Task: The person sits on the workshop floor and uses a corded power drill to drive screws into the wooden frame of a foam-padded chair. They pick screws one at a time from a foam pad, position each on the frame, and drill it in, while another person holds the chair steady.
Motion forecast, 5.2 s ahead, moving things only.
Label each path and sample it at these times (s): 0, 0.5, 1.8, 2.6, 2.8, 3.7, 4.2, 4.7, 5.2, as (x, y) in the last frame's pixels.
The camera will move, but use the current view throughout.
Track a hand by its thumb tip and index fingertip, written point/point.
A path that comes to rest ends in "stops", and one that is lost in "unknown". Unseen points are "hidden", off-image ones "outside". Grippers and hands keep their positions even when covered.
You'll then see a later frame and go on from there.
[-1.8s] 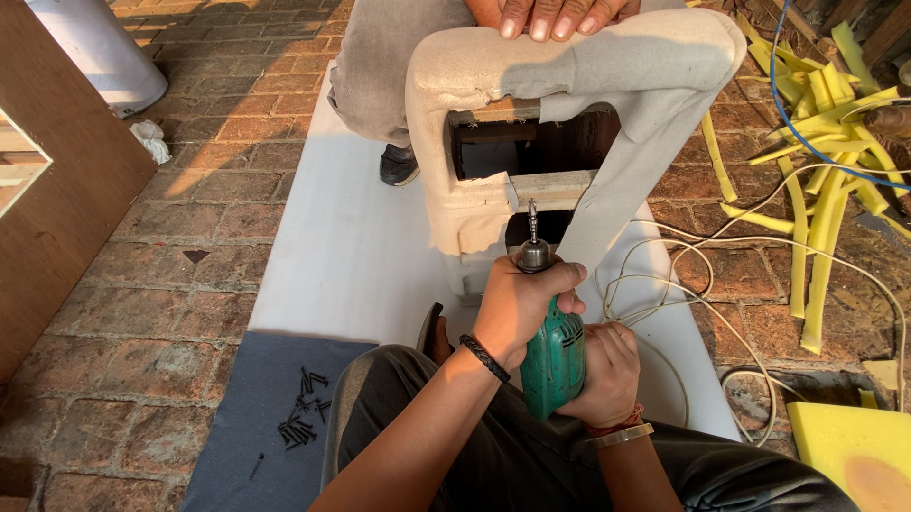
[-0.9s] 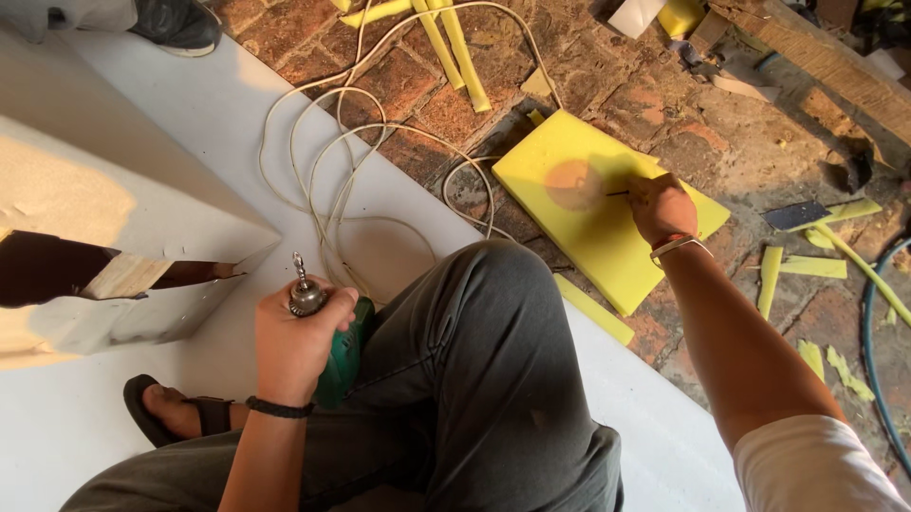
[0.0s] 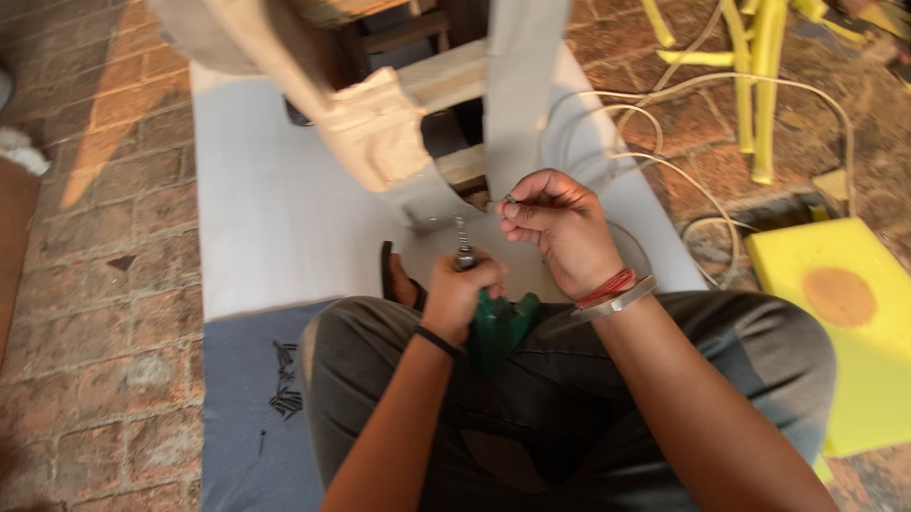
green corded power drill: (494, 321) (516, 322) (500, 244) (514, 184) (512, 181) (516, 185) (517, 185) (518, 183) (501, 163)
black screw: (501, 201) (494, 196) (432, 43) outside outside outside outside outside outside
left hand: (504, 268)/(500, 273) (531, 270)/(526, 274) (502, 129)/(484, 129) (493, 84)/(424, 3) (490, 88)/(426, 3) (491, 87)/outside (499, 87)/outside (499, 84)/outside (547, 192)/(452, 109)
right hand: (525, 205)/(527, 193) (502, 208)/(496, 208) (521, 290)/(527, 227) (542, 243)/(549, 180) (543, 239)/(549, 178) (545, 245)/(555, 182) (544, 241)/(553, 186) (543, 240)/(550, 182) (555, 218)/(550, 165)

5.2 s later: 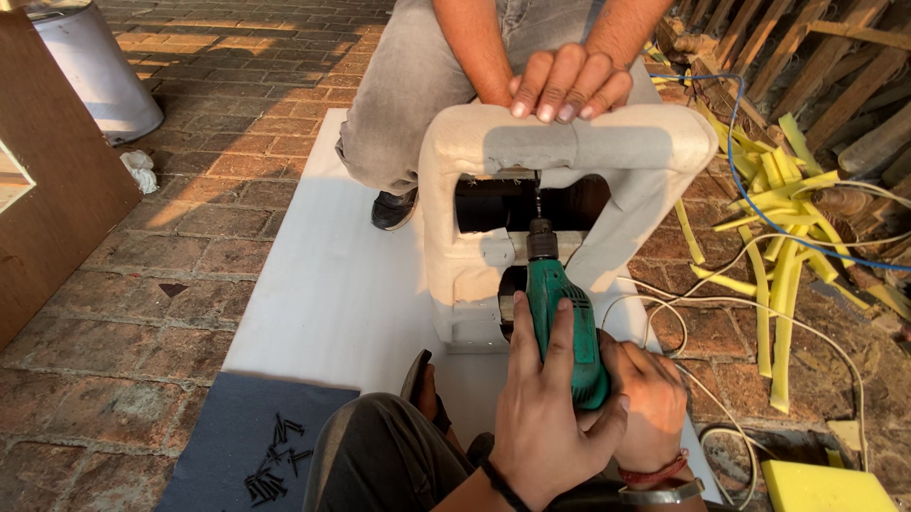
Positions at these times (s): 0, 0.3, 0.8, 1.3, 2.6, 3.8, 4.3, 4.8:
green corded power drill: (562, 321) (554, 309) (554, 288) (561, 286) (508, 436) (529, 444) (516, 446) (521, 454)
left hand: (605, 360)/(548, 274) (584, 343)/(571, 297) (585, 320)/(576, 279) (593, 314)/(584, 280) (521, 408)/(519, 398) (469, 356)/(472, 326) (478, 330)/(466, 326) (486, 299)/(475, 296)
right hand: (592, 383)/(598, 334) (574, 356)/(592, 338) (579, 341)/(598, 323) (594, 341)/(611, 328) (543, 454)/(537, 419) (553, 508)/(563, 467) (538, 511)/(550, 475) outside/(553, 481)

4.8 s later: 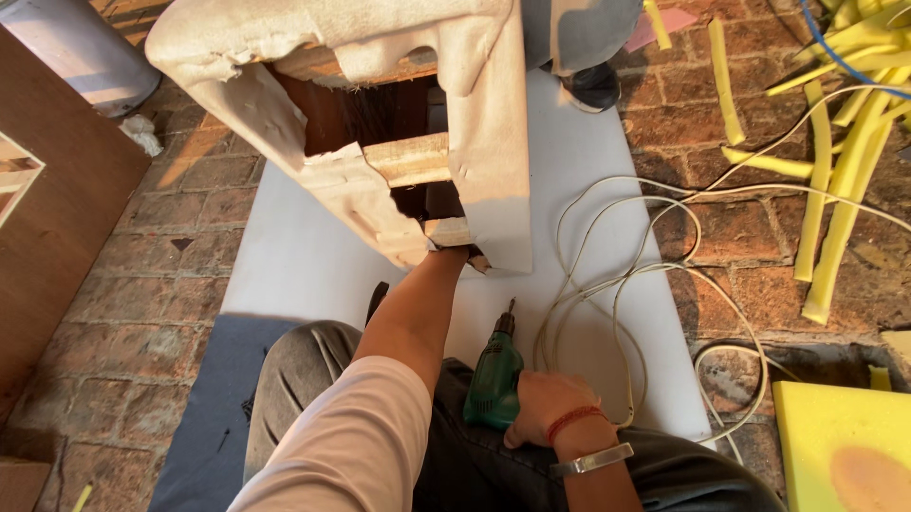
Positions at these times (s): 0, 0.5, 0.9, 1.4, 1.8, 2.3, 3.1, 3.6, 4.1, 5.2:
green corded power drill: (495, 377) (495, 371) (486, 364) (480, 345) (502, 335) (510, 333) (493, 237) (485, 232) (476, 236) (476, 223)
black screw: hidden hidden (469, 266) (423, 212) (433, 182) (456, 210) (465, 86) (451, 90) (447, 87) hidden
left hand: (478, 218)/(469, 216) (487, 261)/(485, 258) (450, 262)/(450, 259) (405, 207)/(421, 207) (432, 193)/(448, 194) (449, 204)/(468, 213) (496, 171)/(503, 182) (495, 228)/(469, 180) (487, 261)/(450, 212) (481, 250)/(452, 203)
right hand: (509, 448)/(532, 401) (516, 428)/(532, 412) (506, 432)/(528, 387) (518, 401)/(513, 349) (542, 381)/(547, 347) (545, 373)/(541, 336) (519, 273)/(517, 250) (511, 270)/(520, 234) (502, 270)/(509, 239) (503, 258)/(506, 235)

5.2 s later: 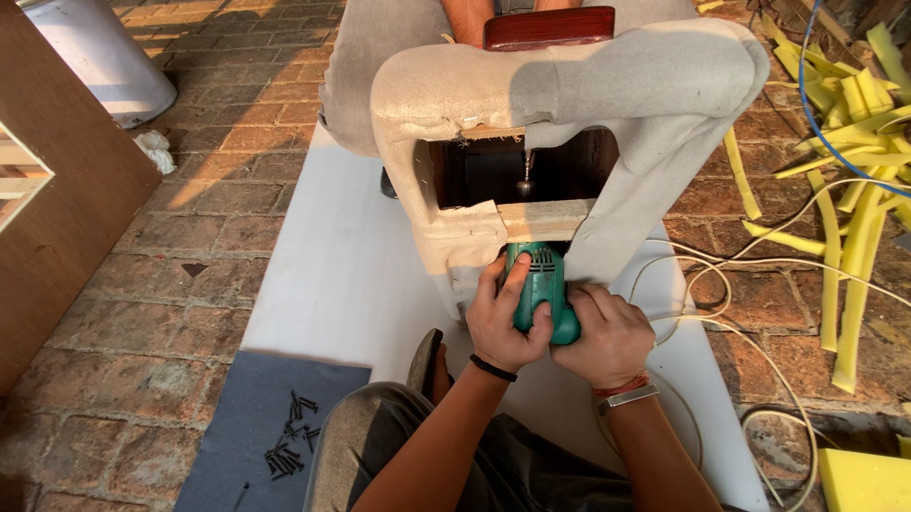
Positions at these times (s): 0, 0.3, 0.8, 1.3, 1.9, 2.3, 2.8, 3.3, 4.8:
green corded power drill: (539, 277) (540, 273) (539, 273) (531, 275) (541, 356) (553, 365) (564, 373) (543, 380) (551, 381)
left hand: (544, 304)/(524, 257) (542, 288)/(518, 241) (540, 287)/(518, 241) (534, 287)/(515, 244) (534, 302)/(531, 298) (556, 325)/(550, 319) (580, 348)/(565, 330) (556, 349)/(530, 333) (559, 362)/(524, 341)
right hand: (560, 312)/(568, 291) (568, 301)/(572, 283) (570, 300)/(570, 281) (552, 305)/(560, 283) (587, 384)/(577, 359) (602, 392)/(588, 369) (586, 403)/(591, 378) (537, 402)/(560, 354) (541, 401)/(562, 361)

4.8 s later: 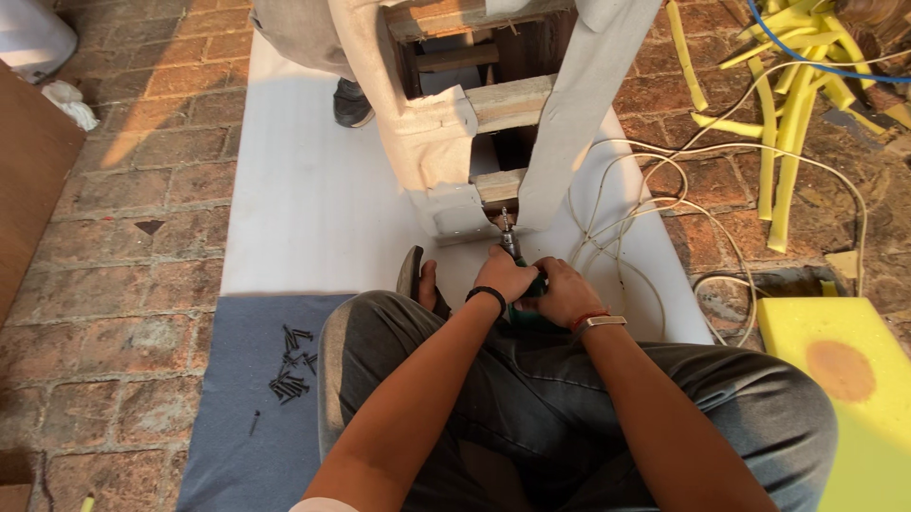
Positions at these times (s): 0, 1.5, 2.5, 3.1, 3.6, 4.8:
left hand: (532, 270)/(498, 256) (529, 270)/(501, 260) (527, 271)/(499, 260) (529, 270)/(514, 259) (538, 269)/(526, 260) (536, 267)/(541, 232)
right hand: (520, 305)/(536, 268) (522, 289)/(532, 250) (518, 294)/(528, 252) (516, 281)/(523, 251) (519, 278)/(531, 251) (516, 284)/(557, 230)

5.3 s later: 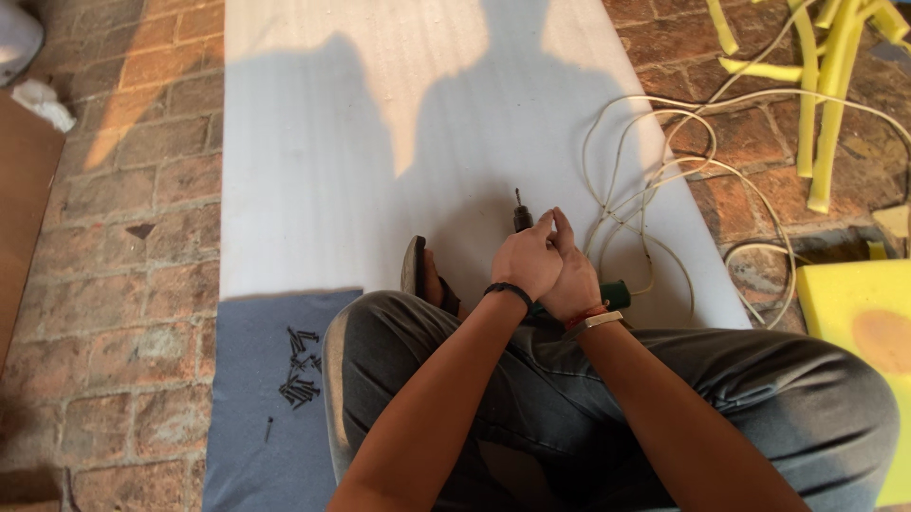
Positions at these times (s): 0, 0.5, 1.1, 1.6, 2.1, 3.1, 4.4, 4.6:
bunch of black screws: (298, 391) hidden hidden hidden hidden (325, 396) (324, 384) (322, 382)
left hand: (546, 245)/(548, 212) (568, 233)/(578, 224) (722, 314)/(723, 302) (728, 288)/(744, 265) (637, 335)/(647, 331) (329, 397)/(319, 387) (322, 395)/(313, 384) (318, 397)/(311, 385)
right hand: (523, 268)/(562, 207) (675, 238)/(686, 217) (906, 327)/outside outside (735, 298)/(747, 281) (421, 332)/(424, 329) (410, 334)/(412, 325) (408, 333)/(410, 326)

